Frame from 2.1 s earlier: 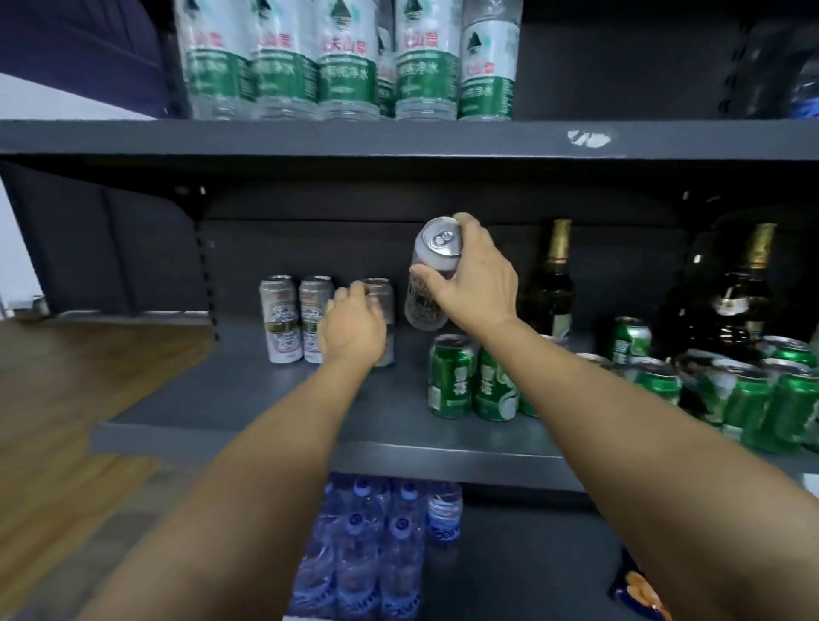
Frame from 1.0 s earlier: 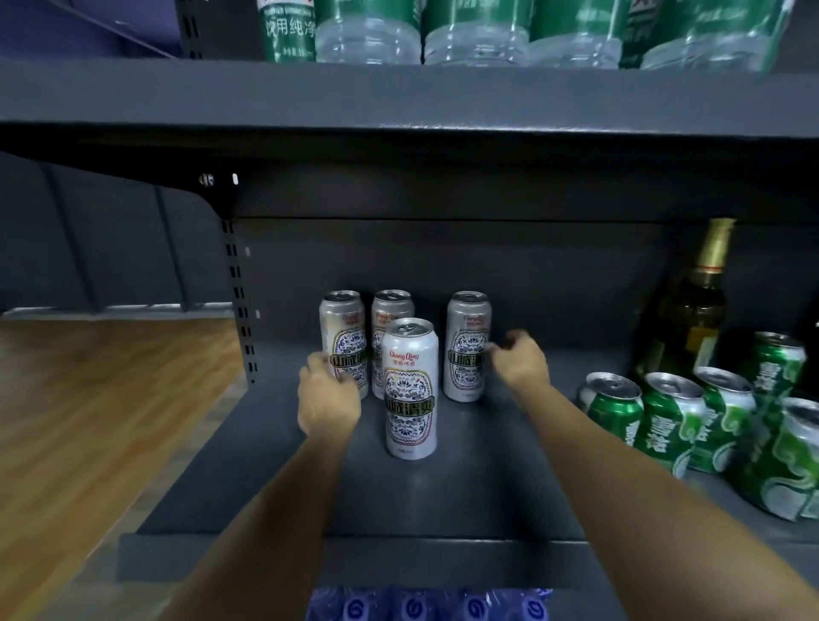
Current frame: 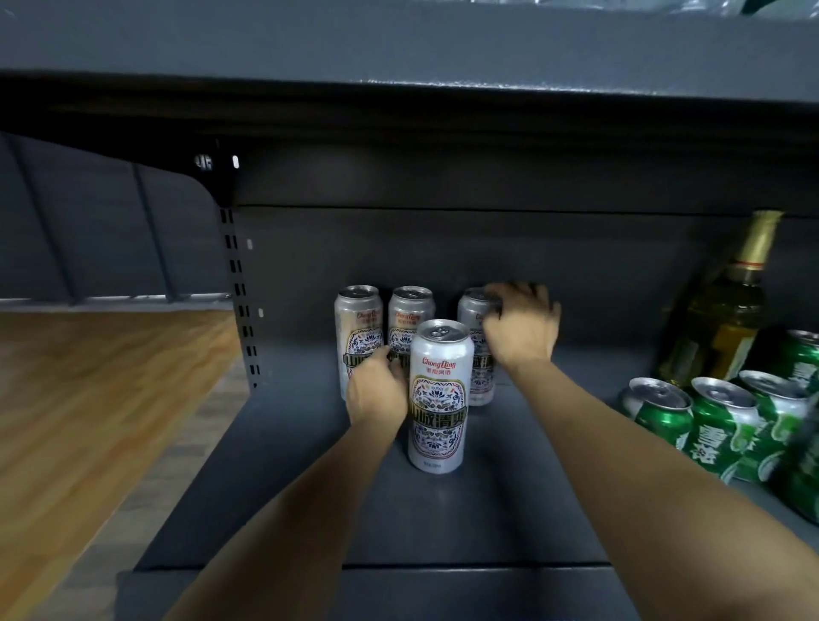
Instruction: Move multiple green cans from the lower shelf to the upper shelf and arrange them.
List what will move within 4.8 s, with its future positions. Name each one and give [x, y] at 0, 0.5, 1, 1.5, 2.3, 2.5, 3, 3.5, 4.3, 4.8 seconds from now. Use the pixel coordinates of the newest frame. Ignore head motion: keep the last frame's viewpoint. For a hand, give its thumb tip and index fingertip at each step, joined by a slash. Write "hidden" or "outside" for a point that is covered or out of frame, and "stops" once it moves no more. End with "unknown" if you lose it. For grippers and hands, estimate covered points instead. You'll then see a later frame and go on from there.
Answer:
tall silver beer can: [439, 397] [439, 397] [433, 394] [498, 362] [528, 348] stops
green can: [719, 429] [719, 429] [719, 429] [719, 429] [719, 429] [719, 429] [719, 429] [719, 429] [776, 472] [724, 434]
green can: outside outside outside outside outside outside outside outside [816, 464] [781, 463]
left hand: [390, 356]/[392, 346] [387, 367]/[393, 373] [396, 359]/[398, 362] [407, 380]/[427, 384] [482, 378]/[469, 377] [478, 381]/[469, 377] [476, 395]/[473, 386] [587, 384]/[578, 368] [752, 438]/[697, 379] [662, 390]/[645, 344]
right hand: [497, 307]/[489, 287] [487, 298]/[481, 307] [420, 400]/[458, 324] [479, 359]/[518, 344] [515, 347]/[536, 332] [513, 358]/[558, 334] [515, 366]/[547, 332] [662, 368]/[678, 324] outside [811, 457]/[805, 404]

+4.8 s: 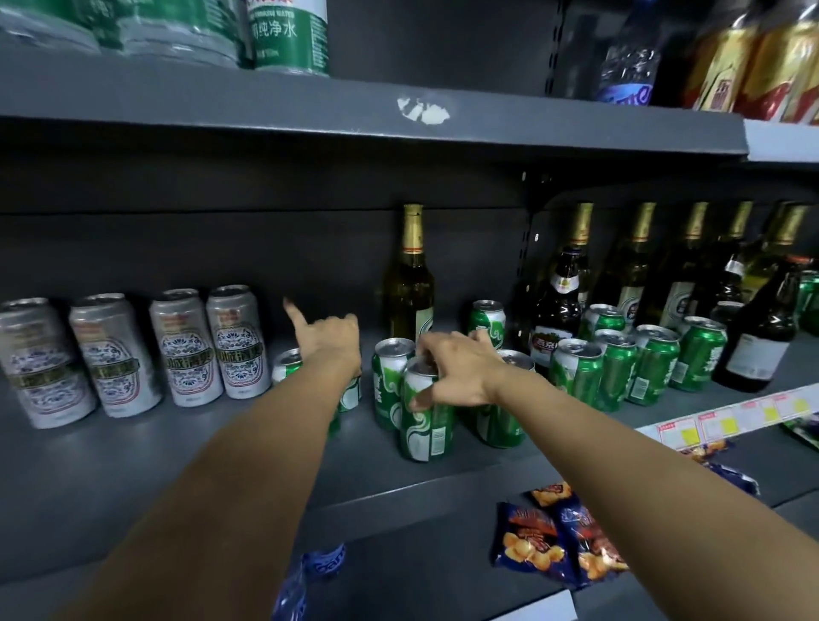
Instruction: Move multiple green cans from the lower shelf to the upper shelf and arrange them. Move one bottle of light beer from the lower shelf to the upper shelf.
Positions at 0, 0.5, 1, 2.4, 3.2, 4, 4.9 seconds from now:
green can: [340, 394] [317, 411] [321, 400] stops
green can: [426, 410] [370, 415] [377, 415] stops
light beer bottle with gold foil neck: [409, 287] [409, 287] [411, 299] [475, 269] outside outside outside
left hand: [353, 364]/[344, 326] [340, 359]/[316, 339] [376, 308]/[356, 305] [457, 342]/[433, 282] outside outside outside
right hand: [406, 401]/[420, 359] [349, 415]/[352, 353] [410, 299]/[432, 289] [455, 319]/[520, 251] outside outside outside

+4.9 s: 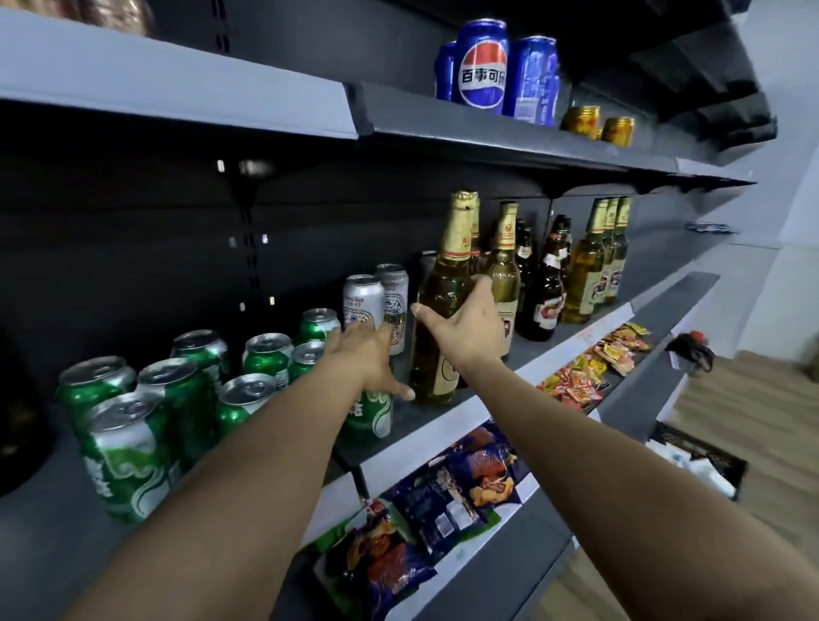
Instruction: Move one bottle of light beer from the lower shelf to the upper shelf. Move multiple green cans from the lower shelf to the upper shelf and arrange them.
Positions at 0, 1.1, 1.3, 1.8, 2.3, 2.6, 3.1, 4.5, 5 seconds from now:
light beer bottle with gold foil neck: [443, 305] [412, 313] stops
green can: [248, 407] [248, 407] [260, 442] [252, 446] outside hidden hidden hidden hidden
green can: [369, 405] [369, 405] [361, 411] [327, 400] outside hidden hidden hidden hidden
left hand: [413, 394]/[388, 328] [331, 340]/[305, 331] [285, 363]/[238, 349] [275, 421]/[224, 386] outside unknown
right hand: [416, 303]/[464, 286] [366, 343]/[365, 327] [331, 374]/[348, 334] [318, 425]/[323, 369] outside unknown

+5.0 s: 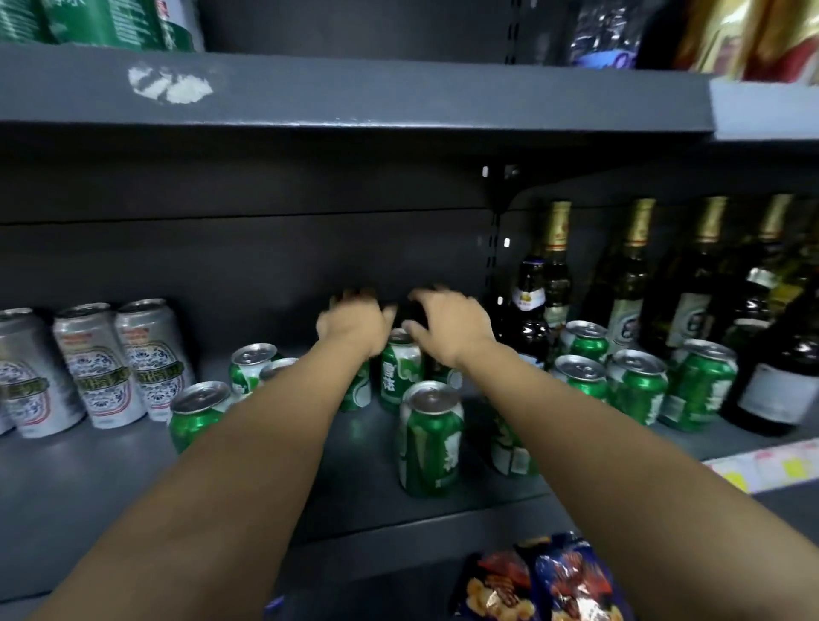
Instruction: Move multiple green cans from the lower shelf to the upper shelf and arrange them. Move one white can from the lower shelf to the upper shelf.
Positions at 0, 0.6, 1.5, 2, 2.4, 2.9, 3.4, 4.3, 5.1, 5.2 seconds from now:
left hand: [390, 301]/[366, 291] outside/[804, 380] outside outside outside outside outside outside outside outside
right hand: [401, 319]/[409, 292] outside outside outside outside outside outside outside outside outside

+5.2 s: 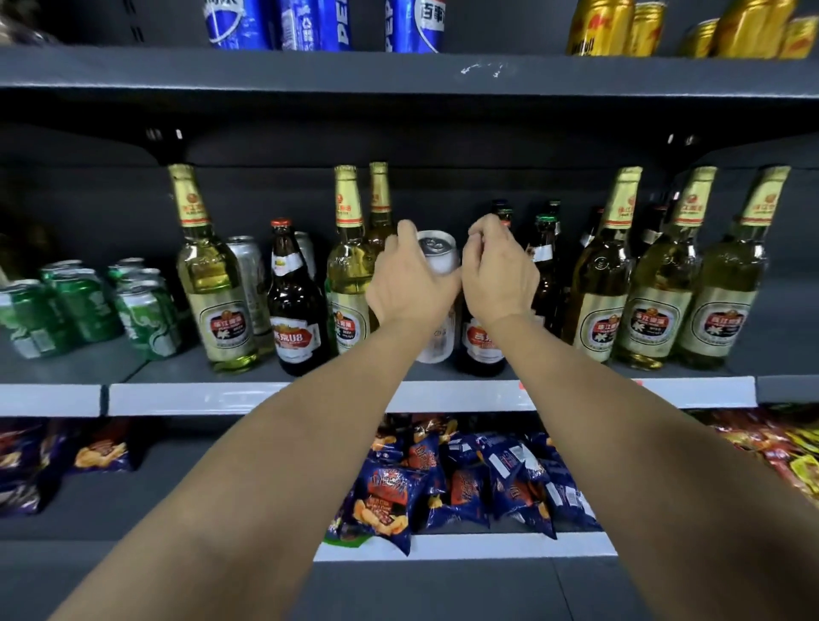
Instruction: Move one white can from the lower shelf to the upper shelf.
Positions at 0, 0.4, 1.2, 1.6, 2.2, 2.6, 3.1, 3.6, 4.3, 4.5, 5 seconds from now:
tall white can: [436, 294] [409, 347] [386, 333] [385, 335] [381, 349] [366, 377] [118, 469] outside outside outside outside
green can: hidden [417, 270] [417, 270] [414, 270] [409, 270] [412, 315] [197, 439] outside outside outside outside
left hand: [465, 250]/[419, 243] [440, 307]/[397, 291] [419, 301]/[390, 269] [421, 310]/[387, 275] [413, 319]/[381, 287] [402, 336]/[364, 301] [136, 403]/[90, 379] outside outside outside outside
right hand: [478, 231]/[477, 233] [427, 267]/[427, 269] [427, 277]/[429, 255] [425, 277]/[435, 248] [397, 283]/[421, 259] [410, 285]/[414, 272] [161, 430]/[188, 367] outside outside outside outside

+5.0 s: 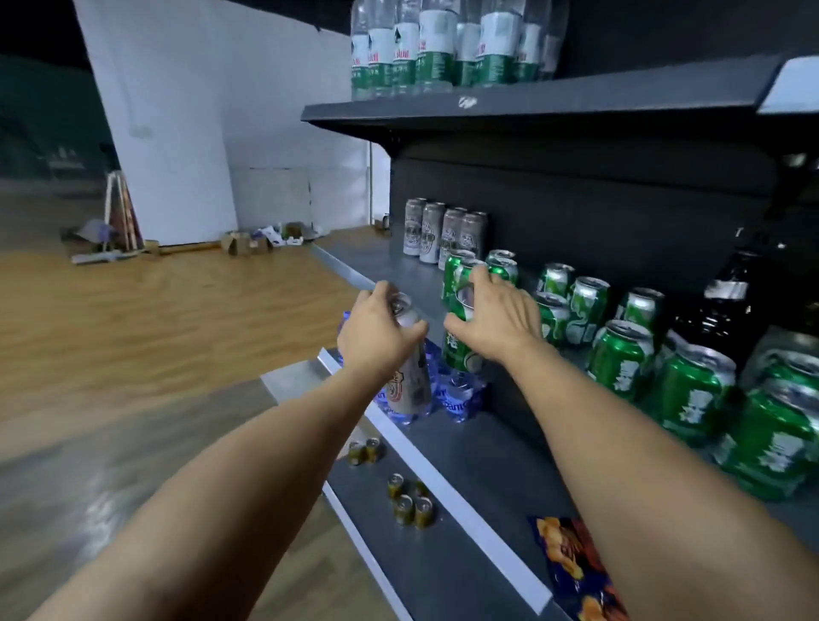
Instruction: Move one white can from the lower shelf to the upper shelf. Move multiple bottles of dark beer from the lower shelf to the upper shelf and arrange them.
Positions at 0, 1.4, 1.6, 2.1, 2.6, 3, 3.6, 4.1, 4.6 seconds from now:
tall white can: [404, 362] [393, 252] [388, 266] hidden hidden hidden hidden hidden hidden
green can: [463, 330] [402, 257] [411, 261] [421, 282] hidden hidden hidden hidden hidden
left hand: [424, 322]/[401, 304] [417, 224]/[413, 216] [416, 221]/[416, 204] [551, 454]/[572, 441] unknown
right hand: [448, 314]/[475, 284] [414, 246]/[436, 230] [441, 262]/[464, 255] outside unknown

